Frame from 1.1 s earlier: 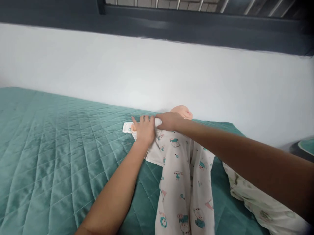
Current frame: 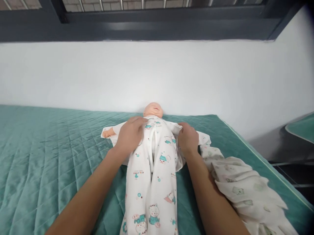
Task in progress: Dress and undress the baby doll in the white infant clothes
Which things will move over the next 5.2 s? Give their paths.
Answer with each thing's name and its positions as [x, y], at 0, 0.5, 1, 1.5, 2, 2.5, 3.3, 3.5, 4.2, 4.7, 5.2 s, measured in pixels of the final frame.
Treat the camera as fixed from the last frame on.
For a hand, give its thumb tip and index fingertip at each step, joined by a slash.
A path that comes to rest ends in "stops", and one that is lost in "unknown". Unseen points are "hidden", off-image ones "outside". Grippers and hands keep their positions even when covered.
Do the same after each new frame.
baby doll: [153, 131] [150, 126] [147, 129] [148, 136] [140, 131] [143, 140] [144, 140] [144, 140] [145, 134] stops
white baby pants with teal prints: [151, 176] [151, 176] [151, 176] [151, 176] [151, 176] [151, 176] [151, 176] [151, 176] [151, 176] [142, 170] [144, 170]
white baby shirt with teal prints: [177, 145] [180, 153] [179, 153] [178, 148] [175, 144] [177, 150] [177, 151] [177, 151] [173, 150] stops
left hand: [141, 124]/[149, 121] [176, 133]/[177, 128] [174, 137]/[174, 133] [169, 129]/[170, 126] [162, 123]/[162, 118] [169, 130]/[168, 127] [167, 132]/[169, 129] [168, 132]/[169, 129] [144, 123]/[142, 119] [148, 124]/[143, 121] [148, 124]/[143, 125]
right hand: [183, 129]/[178, 125] [182, 128]/[179, 128] [182, 128]/[181, 128] [187, 124]/[186, 126] [191, 123]/[191, 124] [191, 125]/[190, 124] [190, 125]/[189, 124] [189, 125]/[189, 124] [169, 121]/[167, 118] [148, 135]/[150, 120] [148, 135]/[152, 124]

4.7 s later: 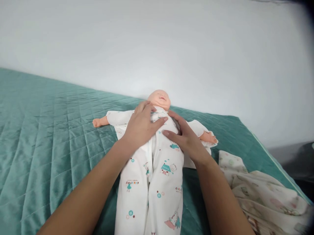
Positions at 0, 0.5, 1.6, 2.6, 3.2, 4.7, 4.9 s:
white baby pants with teal prints: [152, 173] [153, 173] [148, 201] [147, 217] [147, 225] [152, 198] [153, 205]
left hand: [165, 117]/[158, 112] [166, 117]/[157, 116] [137, 128]/[136, 137] [131, 149]/[132, 154] [126, 165]/[126, 173] [132, 164]/[133, 171] [131, 197]/[131, 195]
right hand: [164, 131]/[167, 113] [164, 131]/[168, 117] [162, 135]/[172, 143] [167, 180]/[175, 192] [167, 180]/[172, 184] [168, 182]/[171, 170] [169, 182]/[171, 173]

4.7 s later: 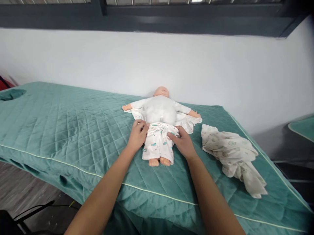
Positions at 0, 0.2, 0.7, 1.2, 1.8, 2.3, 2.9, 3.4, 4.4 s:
white baby pants with teal prints: [159, 141] [160, 144] [160, 147] [159, 153] [161, 163] outside hidden hidden [129, 156]
left hand: [148, 125]/[149, 130] [149, 137]/[148, 140] [151, 138]/[149, 139] [155, 159]/[149, 151] [150, 166]/[147, 163] outside/[136, 196] unknown
right hand: [168, 133]/[170, 130] [168, 133]/[170, 131] [168, 155]/[170, 149] [162, 169]/[170, 148] [168, 170]/[173, 159] outside/[179, 217] unknown

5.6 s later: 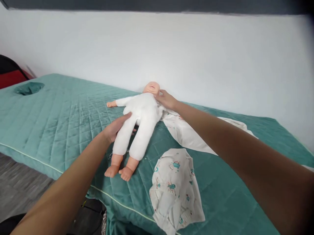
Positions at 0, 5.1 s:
baby doll: [142, 112] [149, 118]
left hand: [135, 113]/[137, 122] outside

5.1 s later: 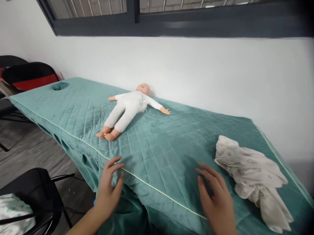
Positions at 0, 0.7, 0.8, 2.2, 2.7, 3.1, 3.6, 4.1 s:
cream baby shirt with faint prints: [243, 166] [203, 147] [199, 144] [173, 132] [171, 132] stops
cream baby pants with pale green prints: [260, 183] [212, 154] [207, 150] hidden [187, 169] [176, 168] [247, 173] [268, 178]
left hand: [120, 173]/[122, 165] [183, 135]/[185, 129] [185, 137]/[185, 125] [160, 121]/[157, 118] [164, 124]/[148, 114] [161, 124]/[141, 117] [162, 125]/[144, 116] [162, 126]/[149, 116]

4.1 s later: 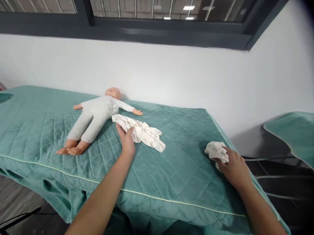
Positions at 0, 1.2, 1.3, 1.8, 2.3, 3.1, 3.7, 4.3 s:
cream baby shirt with faint prints: [141, 132] [155, 129] [160, 128] [165, 141] [156, 144] [160, 130] stops
cream baby pants with pale green prints: [217, 152] [225, 158] stops
left hand: [134, 126]/[120, 119] [136, 111]/[138, 106] [132, 109]/[137, 104] [135, 122]/[133, 118] [147, 135]/[149, 132] [150, 121]/[146, 111] [151, 119]/[148, 113] [151, 116]/[144, 109]
right hand: [216, 155]/[220, 146] [186, 121]/[186, 121] [200, 117]/[199, 117] [196, 127]/[191, 122] [159, 136]/[165, 131] [167, 124]/[169, 122] [168, 126]/[171, 118] [165, 126]/[170, 119]

